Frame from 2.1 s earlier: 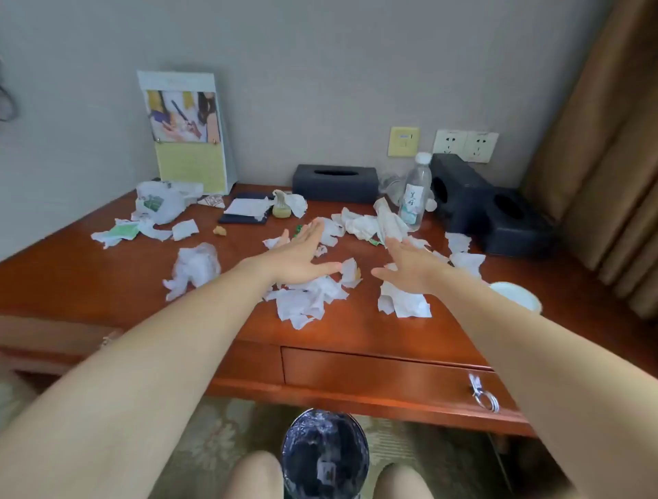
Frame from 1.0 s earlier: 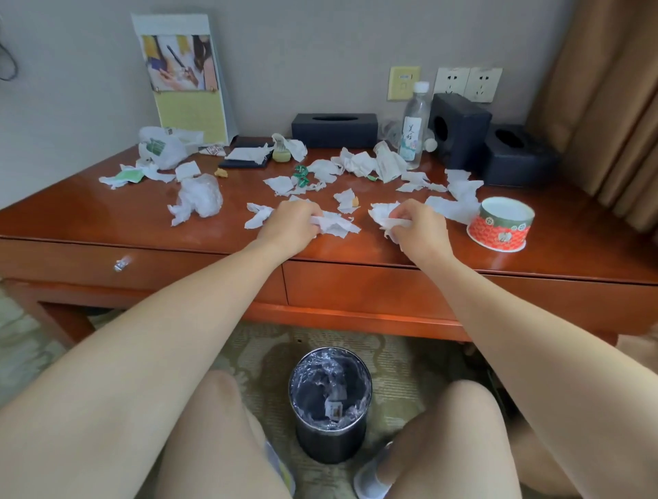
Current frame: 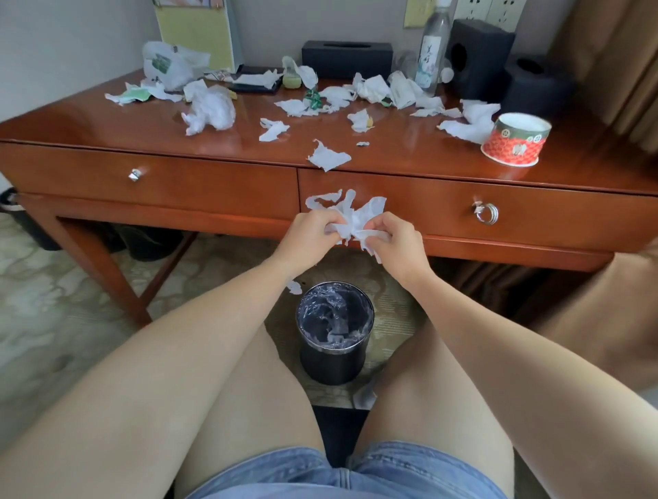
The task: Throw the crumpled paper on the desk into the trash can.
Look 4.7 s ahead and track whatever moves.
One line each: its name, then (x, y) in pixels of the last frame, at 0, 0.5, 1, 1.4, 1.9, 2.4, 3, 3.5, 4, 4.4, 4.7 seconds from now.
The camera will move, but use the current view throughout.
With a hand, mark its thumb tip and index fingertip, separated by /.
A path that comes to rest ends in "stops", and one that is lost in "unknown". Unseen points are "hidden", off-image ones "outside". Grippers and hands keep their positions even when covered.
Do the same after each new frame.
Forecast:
crumpled white tissue bunch: (340, 213) (330, 259) (332, 290) hidden hidden hidden hidden hidden hidden hidden hidden
crumpled white tissue: (368, 221) (351, 264) (342, 299) hidden hidden hidden hidden hidden hidden hidden hidden
small twisted paper scrap: hidden hidden hidden hidden hidden (265, 357) (265, 357) (268, 355) (261, 354) (255, 334) (249, 316)
tiny white paper scrap: hidden hidden hidden hidden hidden (294, 349) (294, 349) (293, 348) (282, 351) (260, 335) (266, 317)
left hand: (338, 230)/(347, 226) (329, 272)/(337, 267) (327, 293)/(329, 288) (322, 291)/(325, 286) (277, 307)/(281, 301) (243, 362)/(242, 353) (257, 372)/(260, 353) (269, 377)/(272, 357) (257, 366)/(257, 362) (234, 356)/(237, 352) (241, 330)/(244, 326)
right hand: (371, 239)/(365, 234) (358, 281)/(352, 275) (343, 293)/(345, 290) (346, 289)/(350, 294) (337, 302)/(329, 300) (295, 351)/(283, 356) (283, 352)/(283, 345) (287, 362)/(292, 354) (276, 357)/(281, 350) (258, 339)/(256, 332) (267, 321)/(262, 318)

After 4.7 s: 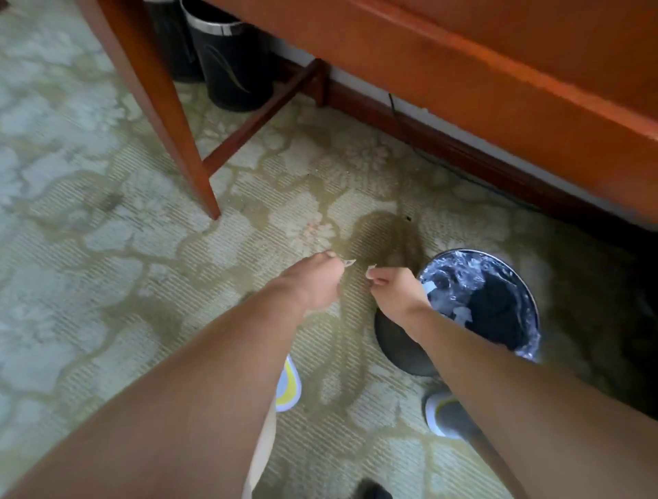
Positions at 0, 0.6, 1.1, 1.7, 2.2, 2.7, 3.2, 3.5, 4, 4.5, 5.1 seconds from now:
small twisted paper scrap: (349, 262) (468, 294) (489, 298) hidden hidden hidden hidden hidden hidden hidden hidden
tiny white paper scrap: (370, 271) (493, 317) hidden hidden hidden hidden hidden hidden hidden hidden hidden
left hand: (332, 282)/(336, 273) (456, 315)/(464, 306) (492, 308)/(496, 294) (506, 295)/(512, 284) outside unknown
right hand: (378, 287)/(367, 273) (511, 327)/(492, 319) (545, 316)/(519, 310) (573, 321)/(539, 314) outside/(645, 315) unknown

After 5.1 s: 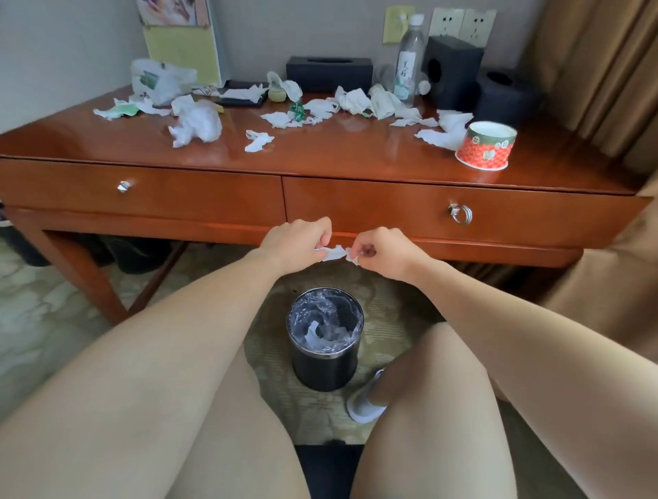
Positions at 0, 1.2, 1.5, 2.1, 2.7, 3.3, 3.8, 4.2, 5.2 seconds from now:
flat torn white tissue: (333, 253) (325, 315) hidden hidden hidden hidden hidden hidden hidden
yellow-stained tissue scrap: (352, 256) (333, 303) hidden hidden hidden hidden hidden hidden hidden
small torn white tissue strip: (258, 141) (258, 141) (258, 141) (258, 141) (258, 141) (254, 132) (257, 134) (277, 132) (310, 204)
white tissue with green wrapper: (286, 117) (286, 117) (286, 117) (286, 117) (286, 117) (281, 116) (292, 125) (319, 120) (341, 189)
left hand: (326, 247)/(323, 243) (311, 310)/(319, 312) (309, 305)/(318, 307) (301, 278)/(312, 279) (263, 135)/(274, 132) (252, 128)/(260, 130) (255, 127)/(264, 130) (275, 127)/(283, 128) (312, 201)/(319, 198)
right hand: (362, 257)/(351, 259) (341, 299)/(332, 300) (342, 295)/(330, 299) (329, 281)/(320, 285) (340, 148)/(328, 153) (280, 117)/(285, 103) (310, 116)/(299, 119) (339, 109)/(330, 112) (366, 187)/(354, 186)

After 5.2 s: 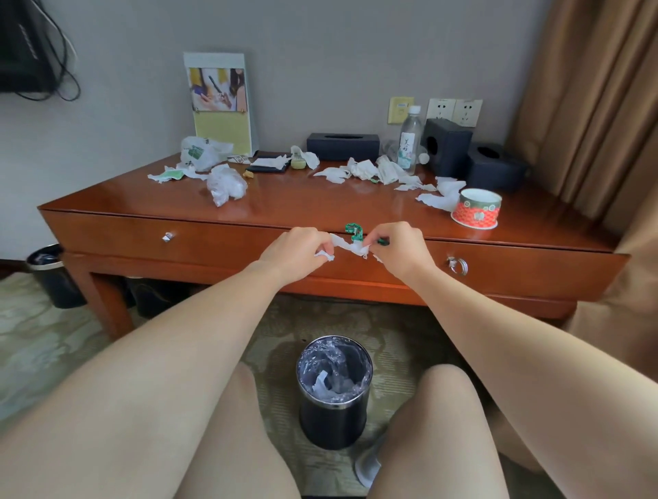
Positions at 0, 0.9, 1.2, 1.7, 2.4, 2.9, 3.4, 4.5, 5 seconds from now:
small torn white tissue strip: (325, 254) (317, 333) (315, 348) (320, 353) hidden hidden hidden hidden hidden
white tissue with green wrapper: (352, 242) (339, 335) (337, 346) (334, 353) hidden hidden hidden hidden hidden
red and green paper cup: (477, 209) (477, 209) (477, 209) (477, 209) (477, 209) (477, 209) (477, 209) (470, 213) (495, 212)
large torn white tissue: (440, 198) (440, 198) (440, 198) (440, 198) (440, 198) (440, 198) (440, 198) (440, 198) (461, 197)
left hand: (327, 252)/(333, 249) (321, 331)/(323, 329) (316, 347)/(321, 347) (316, 354)/(322, 352) (326, 359)/(331, 345) (325, 355)/(328, 339) (327, 338)/(331, 324) (423, 194)/(431, 186) (446, 198)/(461, 179)
right hand: (373, 241)/(363, 240) (358, 337)/(349, 341) (355, 347)/(346, 349) (350, 347)/(340, 350) (351, 353)/(340, 350) (348, 354)/(339, 351) (349, 334)/(337, 334) (456, 198)/(480, 181) (484, 184)/(502, 180)

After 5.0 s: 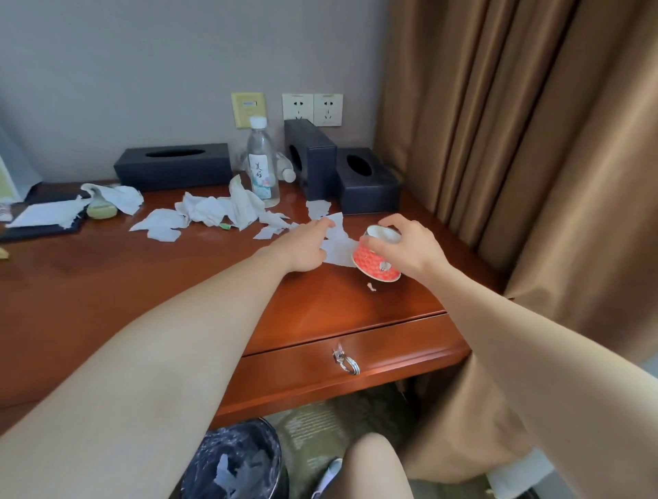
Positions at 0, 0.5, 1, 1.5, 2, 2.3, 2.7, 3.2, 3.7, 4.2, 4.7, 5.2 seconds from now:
red and green paper cup: (378, 255) (385, 232) (335, 241) (271, 328) (238, 441) (234, 472) (255, 470) (263, 453) (252, 457) hidden hidden hidden
large torn white tissue: (337, 244) (331, 252) (262, 249) (199, 354) (164, 467) (169, 487) (189, 497) (214, 474) (229, 474) (234, 485) stops
left hand: (320, 250)/(333, 219) (312, 242)/(315, 237) (240, 245)/(243, 239) (163, 379)/(168, 352) outside outside outside (195, 489)/(187, 495) (212, 483)/(207, 484) (212, 486)/(203, 463) (200, 495)/(195, 465) (190, 472)/(198, 451)
right hand: (360, 236)/(380, 222) (390, 212)/(410, 216) (322, 253)/(349, 240) (249, 367)/(284, 327) outside/(247, 444) outside/(241, 471) outside/(263, 465) (242, 479)/(269, 444) (225, 478)/(260, 436) (238, 480)/(257, 439) (224, 489)/(237, 446) (264, 429)/(250, 423)

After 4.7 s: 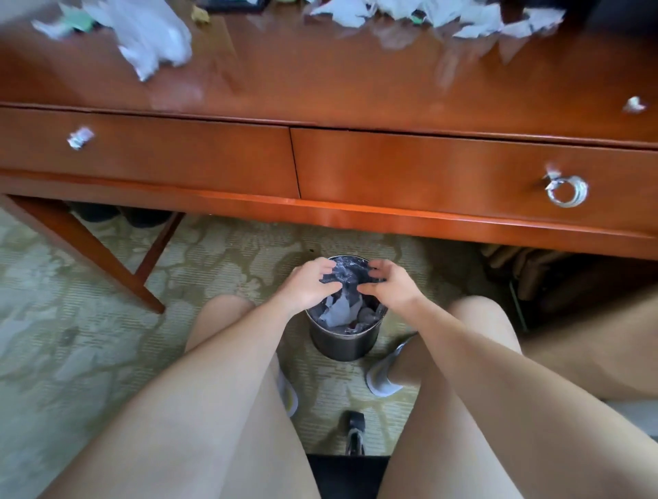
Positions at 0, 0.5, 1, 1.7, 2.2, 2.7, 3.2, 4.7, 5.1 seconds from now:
ragged white tissue piece: (490, 23) (490, 23) (490, 23) (490, 23) (493, 15) (474, 25) (474, 24) (349, 198) (320, 254)
small white tissue piece: (544, 18) (544, 18) (544, 18) (544, 18) (544, 18) (544, 18) (514, 36) (403, 211) (372, 276)
left hand: (339, 285)/(334, 265) (369, 233)/(375, 223) (451, 76)/(469, 73) (478, 29)/outside (484, 22)/(487, 21) (468, 25)/(468, 22) (468, 27)/(467, 24) (347, 197)/(351, 187) (318, 256)/(320, 257)
right hand: (357, 290)/(369, 266) (456, 217)/(443, 206) outside (570, 31)/(564, 36) (522, 26)/(516, 32) (542, 20)/(535, 27) (543, 15)/(537, 22) (426, 208)/(400, 210) (386, 272)/(370, 277)

